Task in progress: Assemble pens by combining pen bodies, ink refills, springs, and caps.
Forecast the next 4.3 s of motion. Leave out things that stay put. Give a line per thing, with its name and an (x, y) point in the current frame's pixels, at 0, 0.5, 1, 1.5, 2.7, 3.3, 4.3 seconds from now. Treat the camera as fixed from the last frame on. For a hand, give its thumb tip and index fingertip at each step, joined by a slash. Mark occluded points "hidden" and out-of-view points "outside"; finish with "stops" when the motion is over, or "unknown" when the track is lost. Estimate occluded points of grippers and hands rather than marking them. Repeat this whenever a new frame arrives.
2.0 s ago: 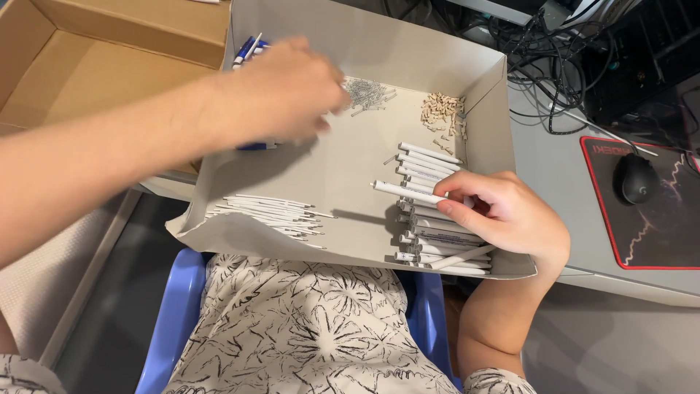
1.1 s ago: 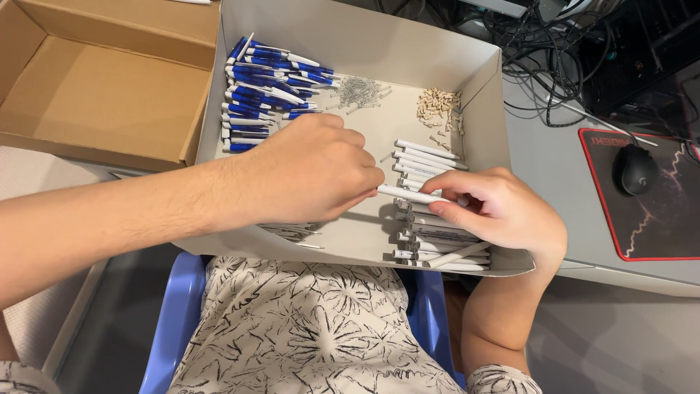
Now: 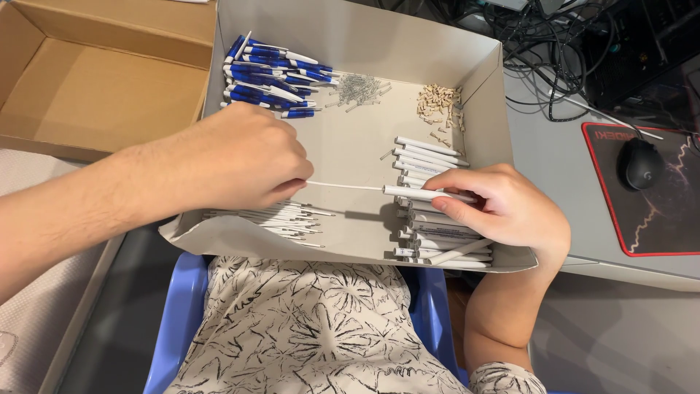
white pen barrel: (427, 195) (428, 195) (427, 195) (427, 195) (486, 205) (453, 235) (395, 234)
thin white ink refill: (343, 185) (306, 175) (273, 190) (287, 197) hidden (270, 191) (270, 191)
left hand: (297, 177)/(270, 181) (245, 159)/(228, 173) (223, 166)/(220, 177) (274, 180)/(263, 194) (374, 186)/(369, 193) (359, 128)/(357, 118) (365, 231)/(360, 219)
right hand: (438, 201)/(430, 192) (439, 201)/(430, 193) (439, 202)/(429, 192) (438, 202)/(425, 191) (493, 201)/(477, 204) (476, 235)/(456, 229) (472, 238)/(457, 233)

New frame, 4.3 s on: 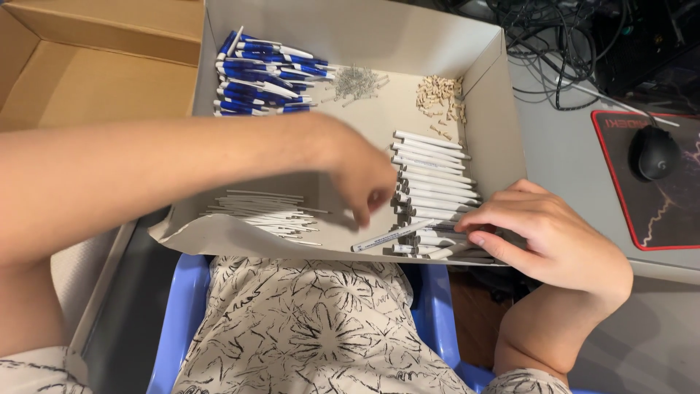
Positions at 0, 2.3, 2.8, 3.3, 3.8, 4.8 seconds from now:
white pen barrel: hidden outside outside outside outside (404, 175)
blue pen cap with white clip: hidden outside outside outside outside (337, 173)
right hand: (475, 237)/(460, 231) (461, 214)/(504, 233) (462, 218)/(502, 237) (464, 221)/(500, 240) (463, 220)/(489, 239) (422, 187)/(411, 183)

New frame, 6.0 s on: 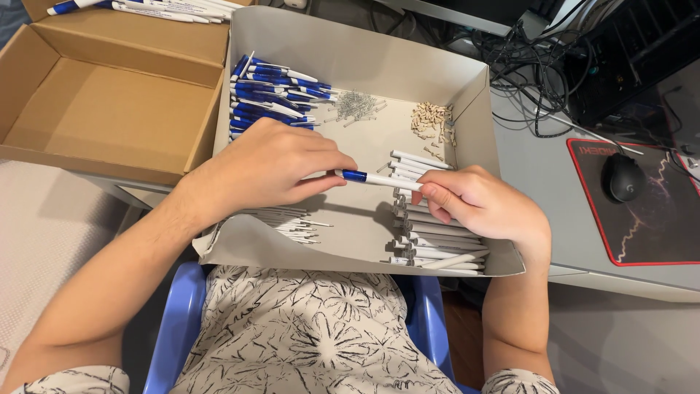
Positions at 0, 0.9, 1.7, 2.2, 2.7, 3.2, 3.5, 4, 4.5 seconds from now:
left hand: (343, 177)/(351, 168) (341, 183)/(352, 168) (343, 182)/(328, 187) (335, 175)/(334, 177) (336, 188)/(329, 186) (336, 187)/(332, 185) (334, 185)/(327, 187) stops
right hand: (425, 185)/(439, 215) (425, 187)/(423, 210) (426, 184)/(430, 207) (428, 176)/(432, 206) (427, 184)/(420, 199) (426, 187)/(420, 201) (423, 193)/(419, 198) (424, 190)/(416, 203) (423, 191)/(415, 204)

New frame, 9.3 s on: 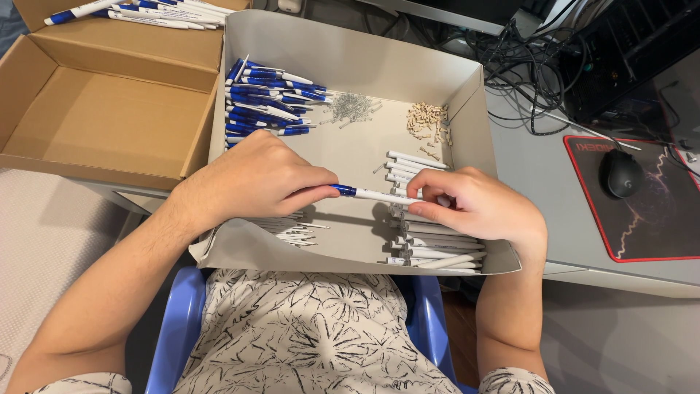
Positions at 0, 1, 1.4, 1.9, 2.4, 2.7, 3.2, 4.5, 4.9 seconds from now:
white pen barrel: (395, 199) (396, 199) (396, 200) (396, 200) (396, 200) (396, 200) (401, 193) (417, 166) (419, 166)
blue pen cap with white clip: (342, 190) (343, 191) (343, 191) (344, 191) (345, 191) (345, 191) (344, 183) (333, 161) (273, 71)
left hand: (332, 186)/(324, 192) (332, 186)/(323, 193) (332, 186)/(324, 193) (333, 187)/(324, 193) (332, 186)/(323, 194) (332, 186)/(321, 193) (328, 181)/(328, 183) (317, 160)/(327, 145) (264, 85)/(257, 75)
right hand: (417, 203)/(413, 203) (418, 206)/(414, 202) (417, 205)/(413, 204) (418, 204)/(413, 203) (417, 204)/(414, 205) (417, 197)/(409, 205) (422, 196)/(414, 200) (435, 177)/(418, 181) (432, 180)/(432, 184)

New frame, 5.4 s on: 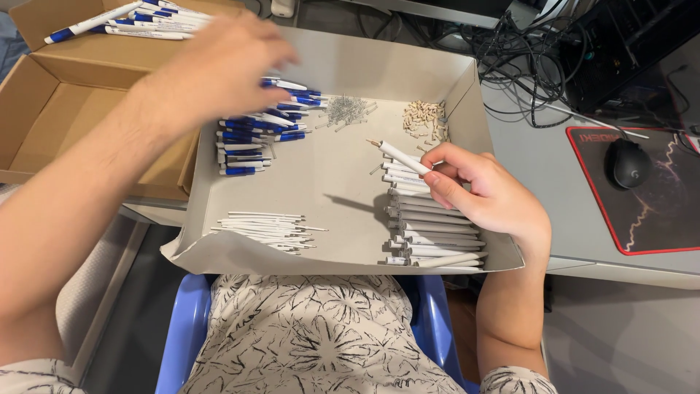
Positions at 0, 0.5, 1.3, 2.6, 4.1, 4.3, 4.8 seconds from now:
white pen barrel: (412, 163) (415, 159) (434, 140) (416, 179) stops
small beige pen plunger piece: (373, 142) (380, 134) (393, 63) hidden hidden hidden hidden
thin white ink refill: hidden hidden hidden hidden (328, 175) (303, 190) (279, 208)
left hand: (286, 99)/(287, 68) (376, 131)/(362, 130) (387, 65)/(385, 67) (371, 172)/(356, 173) (261, 165)/(247, 174) (250, 173)/(242, 179) (237, 190)/(229, 191)
right hand: (428, 177)/(429, 182) (431, 173)/(432, 179) (448, 158)/(445, 174) (432, 186)/(429, 185) (431, 189)/(422, 187) (435, 189)/(421, 186) (440, 187)/(416, 186)

